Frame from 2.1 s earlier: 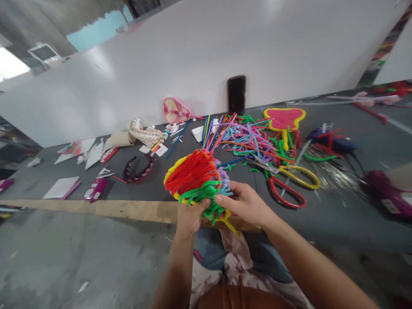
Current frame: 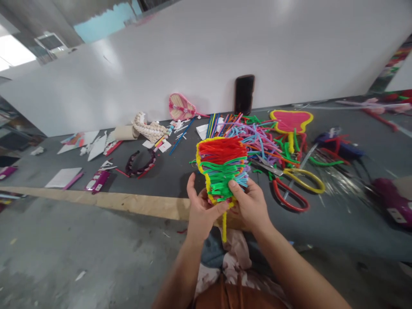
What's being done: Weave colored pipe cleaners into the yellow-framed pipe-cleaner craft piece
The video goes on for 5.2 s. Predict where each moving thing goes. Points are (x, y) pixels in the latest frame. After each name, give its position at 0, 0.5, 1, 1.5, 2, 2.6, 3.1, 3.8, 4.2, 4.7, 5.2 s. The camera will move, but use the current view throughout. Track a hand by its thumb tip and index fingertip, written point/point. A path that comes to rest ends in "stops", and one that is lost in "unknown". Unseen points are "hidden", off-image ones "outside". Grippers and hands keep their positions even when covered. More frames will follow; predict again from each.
yellow-framed woven pipe-cleaner craft piece: (222, 170) (214, 173) (218, 167) (218, 166) (216, 168) (211, 171) (208, 172) stops
left hand: (224, 200)/(195, 174) (217, 194)/(196, 179) (223, 197)/(204, 179) (218, 195)/(204, 181) (220, 195)/(206, 184) (213, 192)/(192, 182) (212, 190)/(192, 179) (211, 189)/(182, 177) stops
right hand: (228, 180)/(227, 178) (230, 184)/(223, 186) (225, 189)/(224, 184) (222, 190)/(222, 184) (221, 190)/(221, 185) (222, 200)/(219, 192) (218, 197)/(218, 194) (225, 192)/(219, 197) (225, 195)/(226, 190) (229, 192)/(225, 196) (229, 190)/(230, 192)

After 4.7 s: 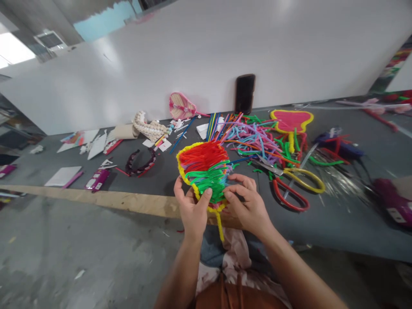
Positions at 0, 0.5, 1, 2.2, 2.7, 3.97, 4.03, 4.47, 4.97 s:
yellow-framed woven pipe-cleaner craft piece: (205, 173) (205, 172) (207, 171) (224, 168) (233, 174) (213, 175) (205, 171) (161, 169) (154, 169)
left hand: (210, 187)/(182, 175) (208, 188)/(181, 175) (219, 195)/(184, 175) (220, 200)/(202, 184) (222, 195)/(217, 187) (203, 191)/(202, 197) (194, 190)/(194, 196) (155, 190)/(158, 193) (149, 191)/(152, 191)
right hand: (229, 192)/(225, 195) (229, 190)/(231, 191) (226, 194)/(223, 193) (231, 179)/(231, 177) (236, 186)/(237, 184) (252, 202)/(238, 192) (259, 194)/(246, 187) (241, 136)/(235, 134) (229, 122)/(225, 123)

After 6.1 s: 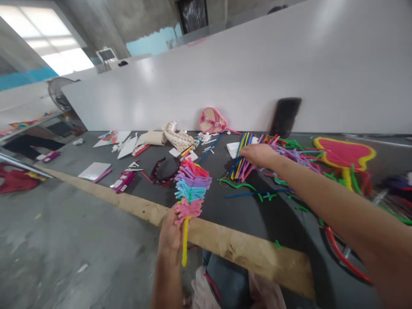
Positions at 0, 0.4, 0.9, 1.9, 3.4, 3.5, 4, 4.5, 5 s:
yellow-framed woven pipe-cleaner craft piece: (191, 191) (233, 200) (240, 210) (240, 210) (243, 216) (243, 215) (240, 215) (223, 213) (218, 214)
blue pipe cleaner: hidden (338, 103) (368, 177) outside (308, 286) (347, 302) (279, 228) (245, 138) (224, 170)
left hand: (186, 203)/(185, 207) (226, 223)/(226, 226) (211, 226)/(208, 217) (238, 236)/(239, 233) (235, 257)/(237, 246) (235, 258)/(234, 241) (234, 256)/(228, 236) (217, 247)/(211, 235) (216, 247)/(209, 235)
right hand: (245, 156)/(242, 158) (318, 107)/(306, 101) unknown

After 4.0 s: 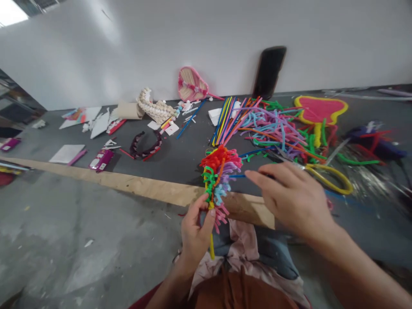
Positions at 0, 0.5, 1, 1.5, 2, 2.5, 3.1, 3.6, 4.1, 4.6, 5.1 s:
yellow-framed woven pipe-cleaner craft piece: (218, 178) (201, 178) (197, 179) (210, 172) (225, 174) (226, 176) (227, 177) (227, 177) (224, 174) stops
blue pipe cleaner: (242, 177) (217, 95) (200, 133) stops
yellow pipe cleaner: hidden hidden hidden (264, 59) (308, 194) (286, 201) (289, 202) (287, 202) (300, 209) (300, 205) (298, 204)
left hand: (210, 210)/(206, 197) (194, 206)/(190, 197) (193, 205)/(189, 198) (212, 202)/(207, 193) (231, 210)/(225, 195) (228, 207)/(227, 196) (223, 201)/(227, 201) (221, 203)/(226, 203) (220, 202)/(225, 204) (225, 204)/(231, 203) (234, 203)/(236, 199)
right hand: (260, 181)/(246, 177) (214, 117)/(208, 120) (220, 135)/(219, 140) (251, 91)/(242, 95) (240, 204)/(242, 200) (244, 199)/(239, 202) (241, 199)/(241, 205) (240, 198)/(242, 206) (245, 205)/(240, 204) (236, 206)/(245, 206) (248, 199)/(248, 203)

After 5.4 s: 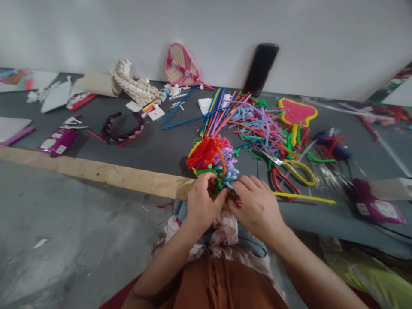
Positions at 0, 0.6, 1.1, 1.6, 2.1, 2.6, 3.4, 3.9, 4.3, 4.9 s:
yellow pipe cleaner: (277, 194) (278, 196) (277, 195) (278, 196) (279, 193) (277, 187) (282, 191) (247, 193) (276, 207) (288, 207)
left hand: (223, 188)/(216, 178) (218, 183)/(221, 179) (218, 184)/(226, 181) (220, 181)/(224, 174) (224, 179)/(226, 172) (222, 181)/(228, 182) (224, 190)/(228, 188) (224, 193)/(226, 192) stops
right hand: (233, 192)/(233, 195) (229, 192)/(233, 195) (235, 190)/(234, 193) (235, 189)/(233, 190) (238, 187)/(230, 184) (236, 187)/(234, 188) (243, 190)/(233, 189) (241, 189)/(239, 197) (238, 195)/(243, 202) (239, 196)/(237, 202)

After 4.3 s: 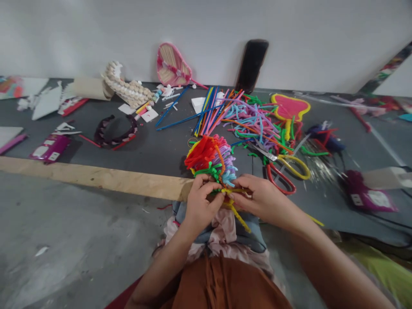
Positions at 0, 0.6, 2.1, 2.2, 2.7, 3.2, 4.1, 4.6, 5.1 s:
yellow pipe cleaner: (270, 203) (282, 203) (281, 205) (280, 203) (278, 203) (275, 204) (274, 203) (276, 204) (278, 212)
right hand: (232, 193)/(238, 199) (234, 193)/(232, 199) (231, 197)/(234, 203) (231, 197)/(234, 202) (231, 194)/(231, 200) (230, 195)/(228, 198) (227, 194)/(224, 197) (227, 194)/(222, 189) (228, 196)/(220, 188)

